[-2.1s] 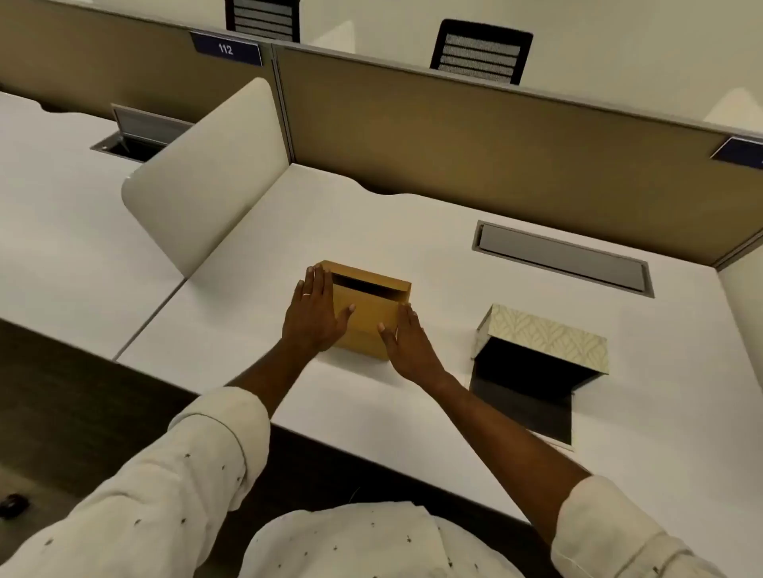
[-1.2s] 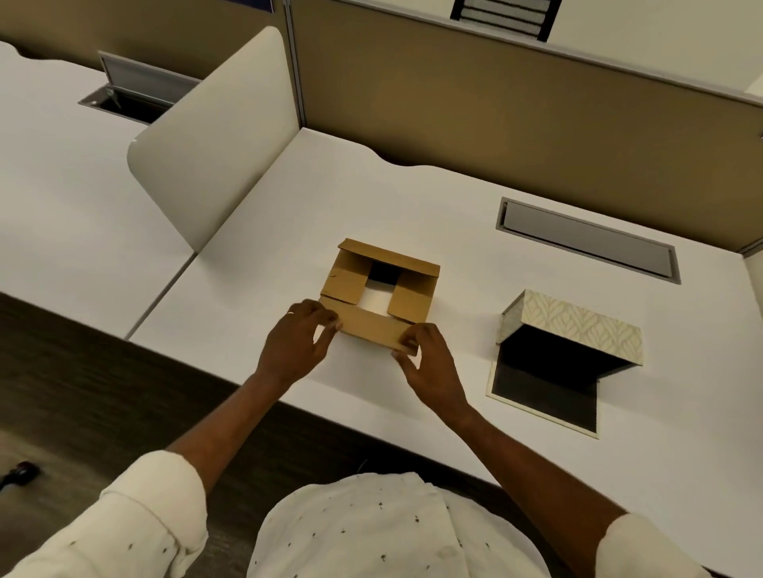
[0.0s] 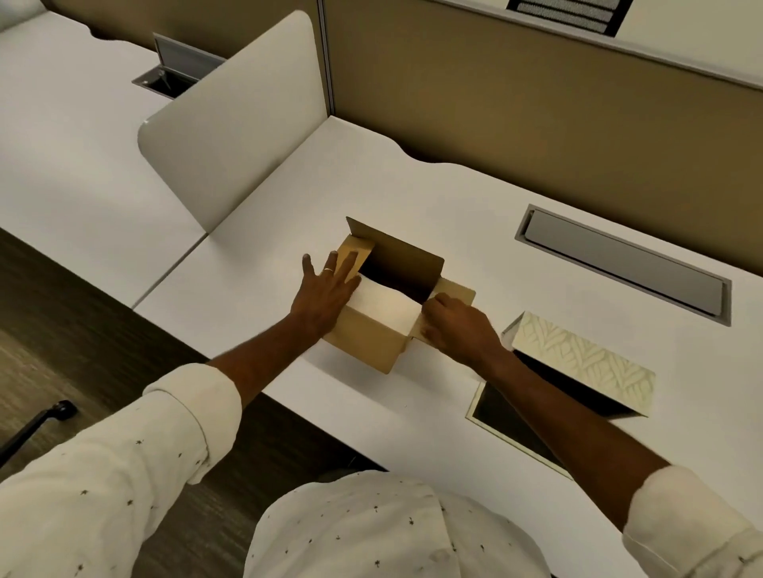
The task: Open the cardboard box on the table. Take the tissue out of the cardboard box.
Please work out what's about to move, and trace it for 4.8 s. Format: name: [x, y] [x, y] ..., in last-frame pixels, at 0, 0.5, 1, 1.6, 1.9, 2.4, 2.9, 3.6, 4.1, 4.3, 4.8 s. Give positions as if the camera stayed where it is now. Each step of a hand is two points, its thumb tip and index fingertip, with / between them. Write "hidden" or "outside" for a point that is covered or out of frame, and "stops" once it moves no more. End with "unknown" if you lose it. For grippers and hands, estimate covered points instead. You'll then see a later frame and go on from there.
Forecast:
brown cardboard box: [385, 297] [379, 287] [379, 291] [369, 281] stops
stack of white tissues: [384, 305] [384, 305] [384, 305] [384, 305] [377, 303] [375, 309] [374, 313] [373, 308] [361, 282] [358, 275] [359, 265]
left hand: [328, 318]/[354, 271] [328, 317]/[317, 259] [331, 325]/[343, 243] [369, 285]/[378, 251] [366, 305]/[370, 283] [368, 303]/[363, 284] [362, 307]/[367, 285] [355, 306]/[369, 282] [338, 285]/[369, 253] [331, 281]/[364, 229] [317, 277]/[343, 215]
right hand: [425, 324]/[428, 313] [412, 305]/[428, 239] [394, 279]/[429, 257] [387, 277]/[390, 266] [374, 283]/[391, 286] [367, 298]/[383, 301] [367, 301]/[380, 307] [360, 301]/[369, 292] [348, 292]/[370, 265] [348, 292]/[368, 262] [356, 290]/[377, 246]

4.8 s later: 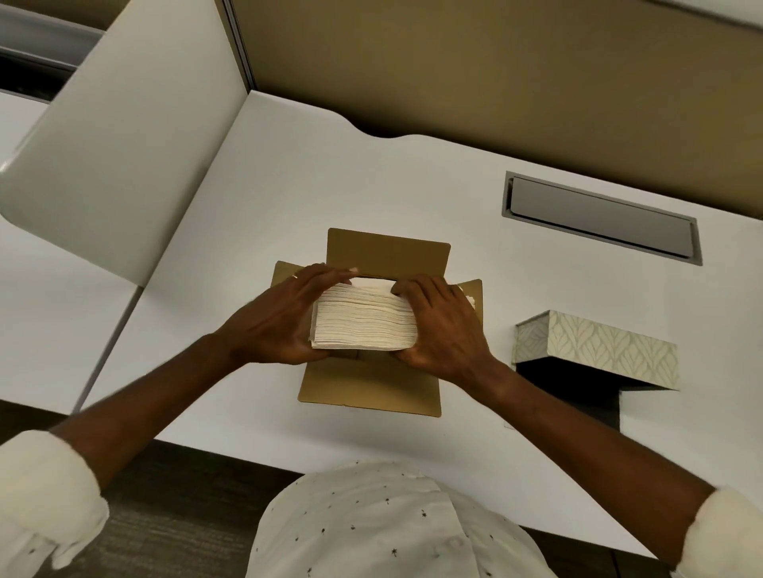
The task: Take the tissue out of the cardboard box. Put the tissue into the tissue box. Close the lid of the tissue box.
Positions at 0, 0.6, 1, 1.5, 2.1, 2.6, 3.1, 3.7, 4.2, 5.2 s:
stack of white tissues: [379, 316] [490, 417] [586, 462] [607, 427] [588, 405] [583, 401] [581, 401] [585, 402] [591, 404] [599, 417]
left hand: [341, 353]/[352, 266] [443, 382]/[438, 331] [570, 430]/[528, 388] [585, 409]/[546, 383] [566, 389]/[539, 372] [555, 368]/[526, 365] [549, 374]/[524, 370] [559, 384]/[532, 370] [567, 388]/[526, 365] [599, 467]/[596, 412]
right hand: [384, 347]/[396, 290] [536, 422]/[518, 349] [672, 475]/[621, 439] [662, 437]/[650, 412] [643, 406]/[635, 395] [645, 403]/[630, 393] [639, 413]/[629, 395] [641, 415]/[631, 397] [661, 406]/[660, 396] [642, 385]/[645, 352]

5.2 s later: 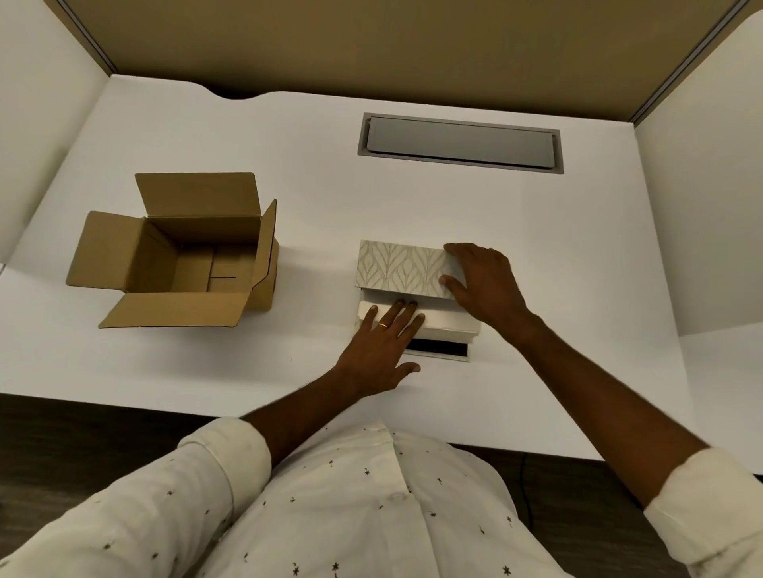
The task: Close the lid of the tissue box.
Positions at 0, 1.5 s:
cream patterned tissue box: [415, 277] [418, 314]
left hand: [419, 363]/[418, 314] [395, 353]/[386, 300]
right hand: [444, 278]/[451, 247] [434, 352]/[452, 314]

